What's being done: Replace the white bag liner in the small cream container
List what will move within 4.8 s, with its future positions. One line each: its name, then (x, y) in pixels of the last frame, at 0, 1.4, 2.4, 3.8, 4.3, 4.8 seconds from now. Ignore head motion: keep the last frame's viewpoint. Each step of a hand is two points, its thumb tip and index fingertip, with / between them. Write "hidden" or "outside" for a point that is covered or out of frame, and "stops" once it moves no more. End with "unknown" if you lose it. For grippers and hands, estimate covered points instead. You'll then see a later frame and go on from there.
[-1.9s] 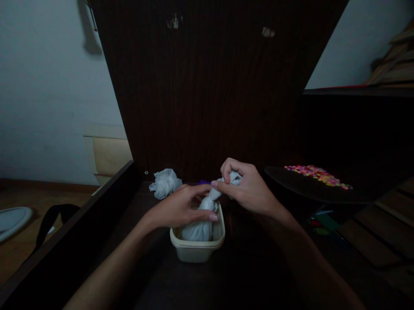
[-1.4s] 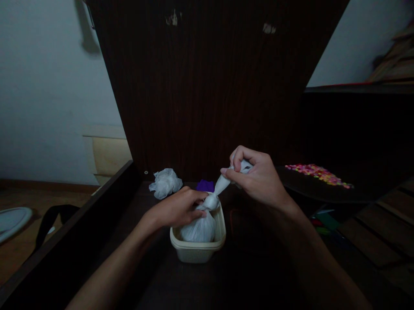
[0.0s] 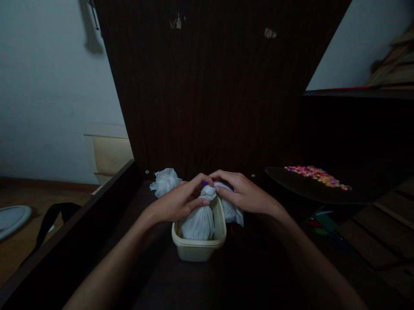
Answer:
knotted white plastic bag: (202, 218) (248, 163) (232, 182) (240, 190) stops
small cream container: (199, 239) (199, 239) (199, 225) (182, 208) (183, 207) (194, 211)
purple wiping cloth: (204, 183) (204, 183) (204, 183) (205, 186) (211, 174) (207, 212)
left hand: (210, 202)/(213, 189) (165, 222)/(178, 182) (189, 261)/(188, 202) (178, 232)/(170, 190) (178, 229)/(171, 190) (190, 228)/(183, 190)
right hand: (216, 189)/(205, 183) (254, 137)/(259, 141) (231, 190)/(232, 178) (205, 183)/(207, 182) (215, 171)/(212, 169) (205, 200)/(194, 197)

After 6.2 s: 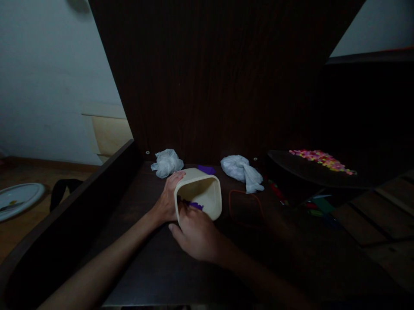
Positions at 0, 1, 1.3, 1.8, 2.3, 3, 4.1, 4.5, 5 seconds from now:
purple wiping cloth: (194, 206) (190, 203) (189, 202) (202, 213) (201, 214) (198, 216) (197, 215) (197, 215) (198, 201)
left hand: (193, 207)/(183, 178) (193, 219)/(185, 181) (193, 218)/(184, 179) (192, 222)/(185, 177) (192, 221)/(185, 180) (194, 215)/(185, 177) (193, 213)/(185, 182) (191, 218)/(183, 177) (194, 221)/(187, 179)

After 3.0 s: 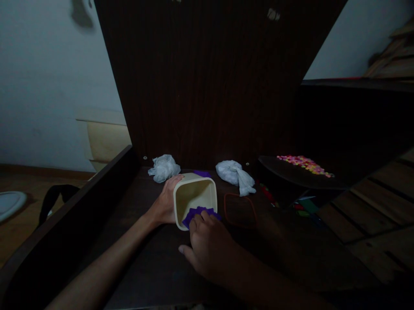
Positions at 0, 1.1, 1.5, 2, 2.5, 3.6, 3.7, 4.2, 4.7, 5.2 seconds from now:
purple wiping cloth: (197, 214) (196, 215) (196, 215) (197, 203) (189, 205) (192, 203) (192, 207) (199, 217) (186, 219) (190, 224)
left hand: (191, 218)/(184, 180) (191, 216)/(184, 185) (189, 221)/(182, 181) (192, 223)/(185, 182) (189, 215)/(182, 183) (189, 221)/(185, 186) (188, 218)/(184, 185) (188, 226)/(184, 182) (186, 221)/(181, 181) (186, 225)/(182, 180)

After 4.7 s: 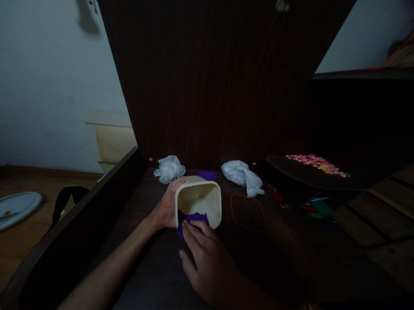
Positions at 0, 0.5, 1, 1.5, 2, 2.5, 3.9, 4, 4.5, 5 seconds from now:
small cream container: (198, 202) (198, 203) (201, 203) (201, 195) (204, 195) (199, 197) (201, 202) (200, 202) (198, 203) (201, 205)
purple wiping cloth: (192, 221) (197, 226) (194, 224) (188, 215) (188, 204) (183, 202) hidden hidden (192, 219) (199, 208)
left hand: (193, 223)/(186, 183) (193, 227)/(187, 182) (194, 226)/(190, 182) (189, 210)/(185, 178) (194, 208)/(186, 185) (195, 214)/(186, 182) (196, 231)/(193, 193) (196, 230)/(192, 192) (193, 226)/(189, 185) (195, 231)/(193, 189)
right hand: (180, 250)/(177, 225) (202, 243)/(189, 227) (199, 236)/(190, 229) (195, 221)/(184, 211) (182, 212)/(181, 205) (172, 233)/(182, 198) (187, 251)/(189, 230) (184, 249)/(186, 230) (180, 290)/(181, 222) (191, 270)/(193, 209)

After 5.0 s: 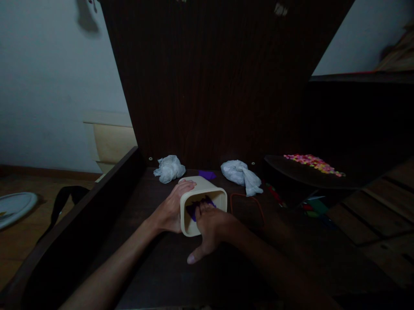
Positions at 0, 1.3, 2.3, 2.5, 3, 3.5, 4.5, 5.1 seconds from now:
purple wiping cloth: (200, 207) (199, 209) (185, 207) (194, 218) (205, 208) (204, 206) (201, 202) (195, 208)
left hand: (196, 229)/(195, 188) (190, 214)/(185, 175) (195, 212)/(189, 182) (195, 215)/(191, 183) (200, 219)/(197, 187) (196, 218)/(193, 188) (196, 219)/(194, 184) (195, 216)/(194, 185)
right hand: (193, 267)/(194, 208) (200, 219)/(194, 212) (174, 243)/(182, 203) (180, 260)/(183, 213) (190, 262)/(200, 213) (184, 252)/(188, 214) (184, 257)/(194, 215) (175, 249)/(178, 214)

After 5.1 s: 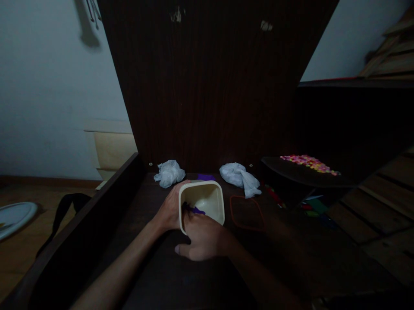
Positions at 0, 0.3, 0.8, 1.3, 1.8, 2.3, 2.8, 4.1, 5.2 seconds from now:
purple wiping cloth: (195, 211) (198, 226) (200, 206) (198, 210) (203, 226) (204, 215) (193, 217) (191, 205) (198, 204)
left hand: (196, 219)/(193, 188) (196, 223)/(193, 188) (199, 226)/(196, 189) (197, 219)/(194, 190) (197, 225)/(194, 188) (194, 219)/(188, 181) (195, 216)/(190, 186) (194, 221)/(190, 191) (197, 223)/(193, 190)
right hand: (176, 252)/(179, 217) (188, 275)/(189, 229) (193, 261)/(189, 216) (181, 258)/(176, 217) (202, 257)/(196, 229) (204, 229)/(199, 221) (184, 217)/(185, 218) (186, 247)/(185, 229) (182, 257)/(189, 222)

